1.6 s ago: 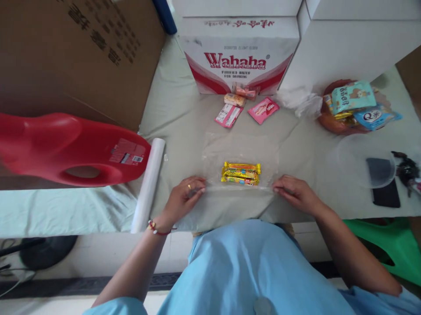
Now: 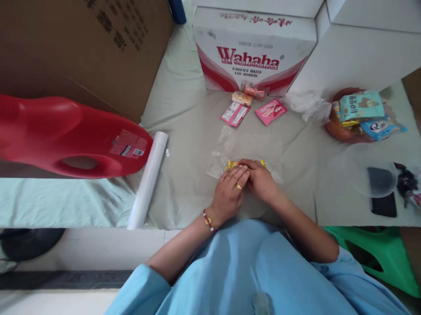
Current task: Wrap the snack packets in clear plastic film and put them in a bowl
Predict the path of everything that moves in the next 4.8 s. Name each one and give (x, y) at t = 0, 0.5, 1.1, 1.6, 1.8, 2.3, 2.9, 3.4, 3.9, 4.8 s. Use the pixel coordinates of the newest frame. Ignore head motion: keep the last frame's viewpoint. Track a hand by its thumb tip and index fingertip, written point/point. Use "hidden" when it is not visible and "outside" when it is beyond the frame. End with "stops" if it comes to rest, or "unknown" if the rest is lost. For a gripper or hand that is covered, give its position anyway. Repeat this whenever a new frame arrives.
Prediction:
clear plastic film sheet: (245, 159) (243, 160) (236, 160) (248, 170) (248, 170) (246, 172) (245, 174) (254, 171) (251, 172) (242, 172)
left hand: (241, 188)/(253, 174) (240, 178)/(245, 168) (240, 176)/(242, 170) (221, 171)/(227, 166) (215, 165)/(205, 142) (206, 168)/(209, 170) (218, 174)/(212, 175) (243, 182)/(250, 172) (244, 187)/(249, 169) (223, 193)/(234, 186)
right hand: (242, 175)/(232, 170) (250, 142)/(247, 136) (241, 160)/(240, 163) (243, 180)/(239, 183) (242, 181)/(235, 182) (242, 184)/(232, 179) (237, 187)/(230, 183) (248, 196)/(239, 193) (268, 172)/(270, 171) (236, 185)/(237, 168)

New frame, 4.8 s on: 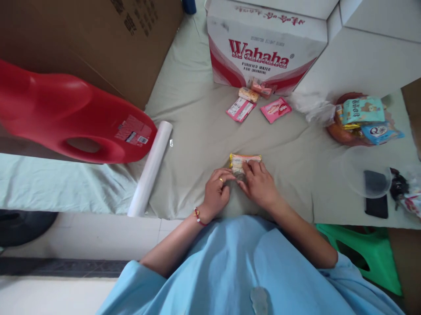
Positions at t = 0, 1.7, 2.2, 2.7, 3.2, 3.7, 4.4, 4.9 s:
bunch of yellow snack bars: (245, 164) hidden hidden (381, 112) stops
clear plastic film sheet: (245, 166) hidden hidden (381, 112) stops
clear plastic film sheet: (321, 112) (321, 112) (321, 112) (292, 137) (257, 167) (252, 183) (250, 178) (253, 186)
left hand: (224, 187)/(236, 180) (201, 191)/(207, 187) (203, 192)/(208, 188) (203, 193)/(208, 190) (222, 187)/(223, 184) (240, 178)/(236, 179) (245, 183)/(244, 184) (227, 175)/(224, 176)

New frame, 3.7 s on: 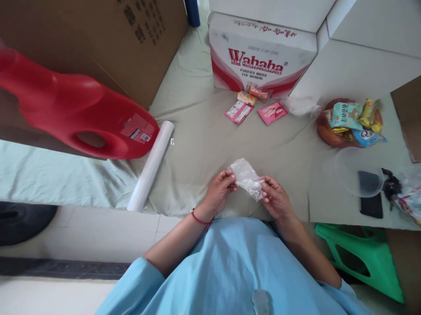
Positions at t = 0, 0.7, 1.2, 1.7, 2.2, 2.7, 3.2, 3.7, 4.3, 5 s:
clear plastic film sheet: (247, 179) (246, 174) (248, 181) (245, 181) (236, 186) (248, 176) (248, 168) (244, 173) (242, 169) (242, 169)
left hand: (236, 174)/(232, 176) (241, 179)/(240, 180) (224, 171)/(222, 172) (211, 162)/(208, 167) (214, 167)/(212, 169) (222, 179)/(232, 176) (230, 184)/(233, 170) (240, 169)/(247, 160) (222, 149)/(222, 136) (223, 150)/(224, 136)
right hand: (261, 183)/(260, 180) (253, 178)/(252, 180) (277, 173)/(276, 178) (272, 181)/(274, 175) (260, 173)/(260, 174) (248, 138)/(246, 137) (254, 174)/(252, 162) (255, 179)/(252, 165) (261, 166)/(259, 153) (251, 105)/(249, 97)

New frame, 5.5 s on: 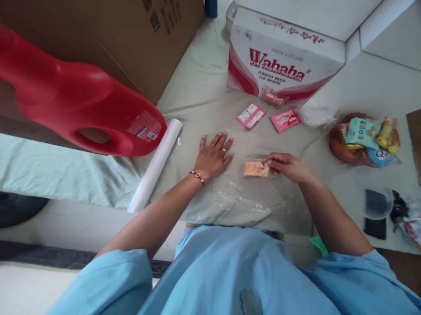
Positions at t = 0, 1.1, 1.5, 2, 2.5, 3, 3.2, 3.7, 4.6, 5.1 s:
clear plastic film sheet: (250, 180) (250, 180) (250, 180) (254, 162) (248, 157) (248, 158) (249, 159) (247, 159) (260, 167) (262, 169)
orange snack packet: (256, 169) (251, 169) (251, 169) (251, 169) (251, 169) (251, 169) (251, 169) (250, 169) stops
left hand: (232, 154)/(234, 139) (230, 152)/(231, 138) (224, 197)/(229, 182) (221, 169)/(219, 171) (218, 147)/(220, 146) (242, 177)/(251, 167) (242, 175)/(250, 168) (241, 177)/(248, 171) (235, 163)/(237, 161) (254, 186)/(258, 169)
right hand: (267, 159)/(265, 162) (265, 181)/(262, 171) (277, 214)/(275, 202) (289, 180)/(286, 181) (267, 165)/(258, 162) (257, 159)/(250, 155) (258, 142)/(260, 130) (251, 165)/(245, 165) (249, 179)/(239, 178) (273, 173)/(274, 165)

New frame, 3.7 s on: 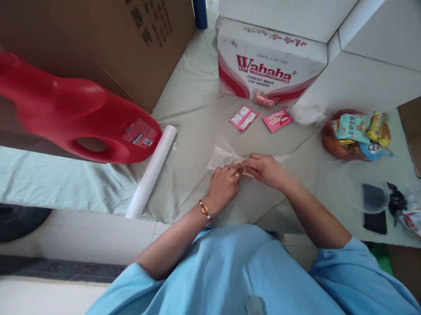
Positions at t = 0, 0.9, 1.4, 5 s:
clear plastic film sheet: (241, 160) (254, 167) (255, 168) (340, 187)
orange snack packet: (245, 170) (242, 170) (242, 167) (340, 187)
left hand: (236, 178)/(243, 172) (229, 164)/(231, 162) (250, 186)/(253, 169) (194, 197)/(191, 189)
right hand: (245, 166)/(239, 165) (244, 179)/(235, 180) (267, 172)/(268, 164) unknown

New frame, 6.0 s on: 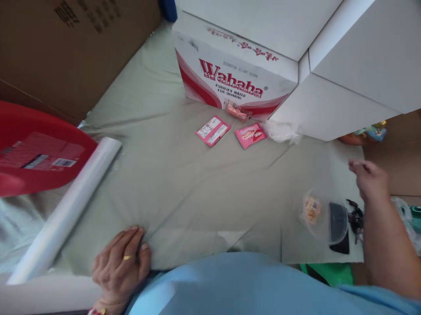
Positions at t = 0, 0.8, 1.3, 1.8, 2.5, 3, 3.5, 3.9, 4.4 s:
clear plastic film sheet: (311, 209) (311, 168) (308, 164) stops
orange snack packet: (311, 209) (311, 168) (309, 164) stops
clear plastic film sheet: (283, 131) (283, 131) (287, 132) (249, 184) (230, 209) (215, 191) (223, 186) (223, 187) (230, 189)
clear plastic bowl: (325, 216) (323, 165) (321, 168) stops
left hand: (144, 243)/(144, 229) (144, 243)/(146, 232) (143, 243)/(145, 233) (154, 240)/(175, 216) (214, 218)/(214, 212) (175, 197)/(179, 198) (175, 199)/(172, 197) (186, 206)/(183, 203) (189, 209)/(193, 199)
right hand: (354, 169)/(347, 166) (321, 176)/(312, 163) (308, 111)/(314, 120) (237, 212)/(239, 203) (223, 231)/(216, 226) (247, 216)/(250, 213) (262, 215)/(263, 211) (254, 199)/(253, 193) (205, 197)/(199, 198)

